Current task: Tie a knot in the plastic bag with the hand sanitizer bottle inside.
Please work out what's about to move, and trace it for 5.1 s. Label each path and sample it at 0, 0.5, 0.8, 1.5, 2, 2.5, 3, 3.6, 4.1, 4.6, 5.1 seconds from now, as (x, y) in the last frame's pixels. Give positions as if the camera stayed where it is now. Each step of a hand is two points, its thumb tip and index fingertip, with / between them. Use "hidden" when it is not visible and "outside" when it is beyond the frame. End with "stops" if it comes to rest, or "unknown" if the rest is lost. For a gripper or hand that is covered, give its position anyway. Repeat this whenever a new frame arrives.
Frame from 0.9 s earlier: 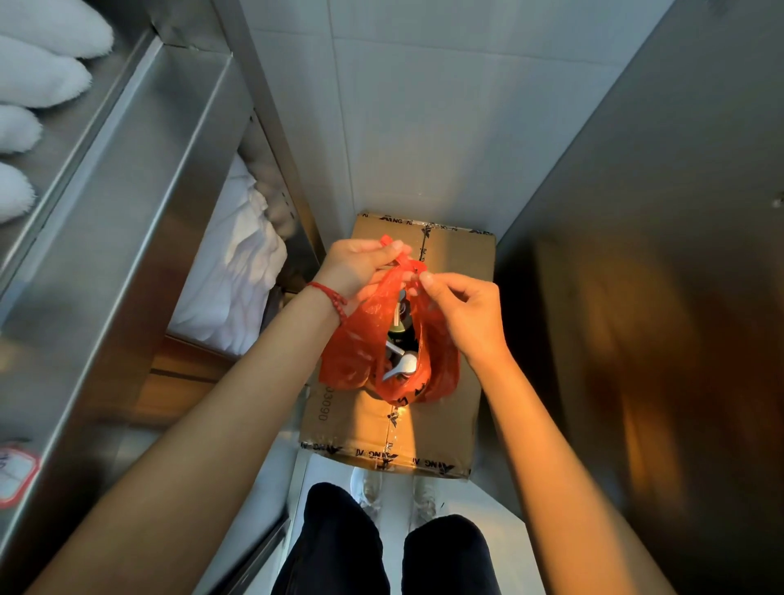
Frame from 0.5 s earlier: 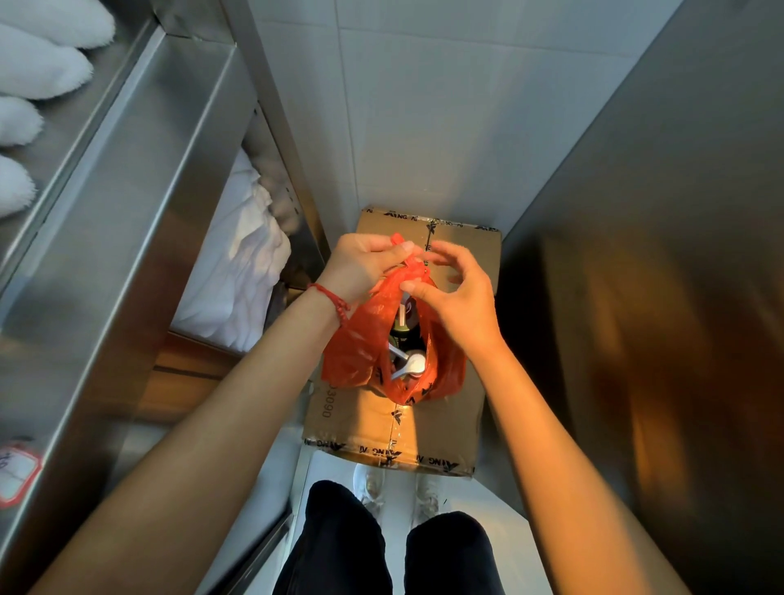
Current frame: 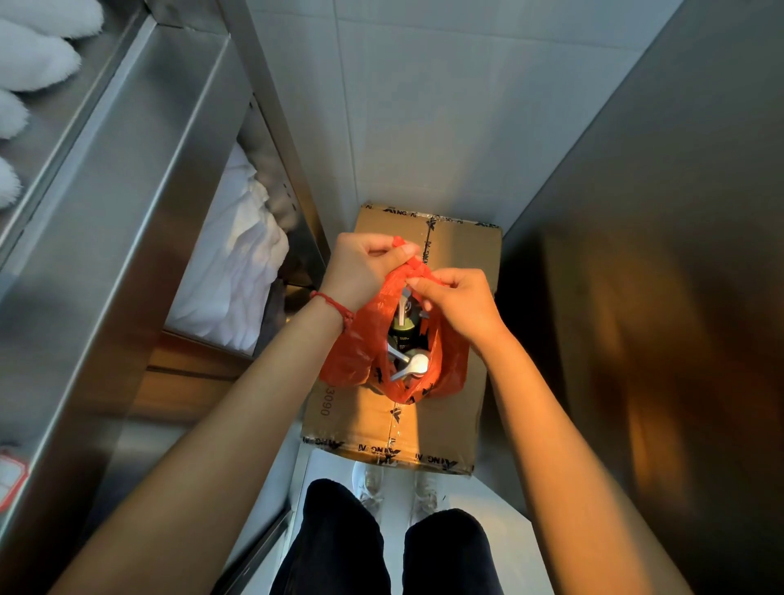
red plastic bag with pump bottles inside: (397, 339) (403, 335) (406, 334) (412, 336) (418, 340) (405, 349) (400, 390) outside outside outside hidden
left hand: (411, 249)/(412, 242) (406, 250)/(415, 256) (367, 269)/(375, 273) (401, 262)/(401, 256) (432, 269)/(438, 259) (432, 276)/(446, 268) (383, 303)/(380, 276) outside/(316, 569) outside outside unknown
right hand: (407, 280)/(419, 304) (424, 260)/(420, 262) (473, 271)/(468, 263) (468, 267)/(460, 266) (442, 261)/(439, 264) (415, 309)/(417, 318) (423, 320)/(415, 332) (422, 545)/(425, 579) outside outside unknown

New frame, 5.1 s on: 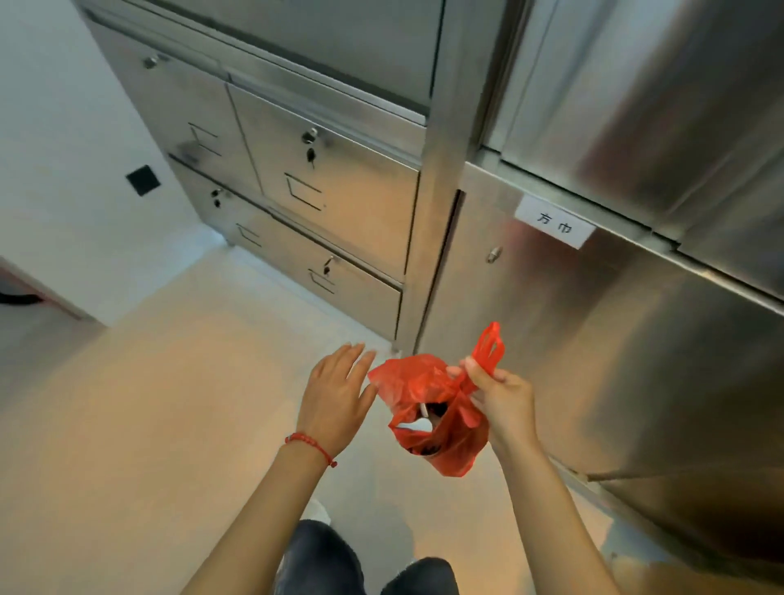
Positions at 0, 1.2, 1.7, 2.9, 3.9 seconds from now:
red plastic bag with pump bottles inside: (432, 409) (126, 186) (101, 164) (166, 245) (172, 244)
left hand: (372, 387)/(369, 356) (75, 183)/(78, 199) (66, 176)/(59, 175) (140, 254)/(133, 254) (154, 256)/(148, 254)
right hand: (460, 358)/(454, 363) (130, 163)/(125, 165) (113, 147)/(112, 151) (173, 235)/(172, 235) (183, 238)/(185, 233)

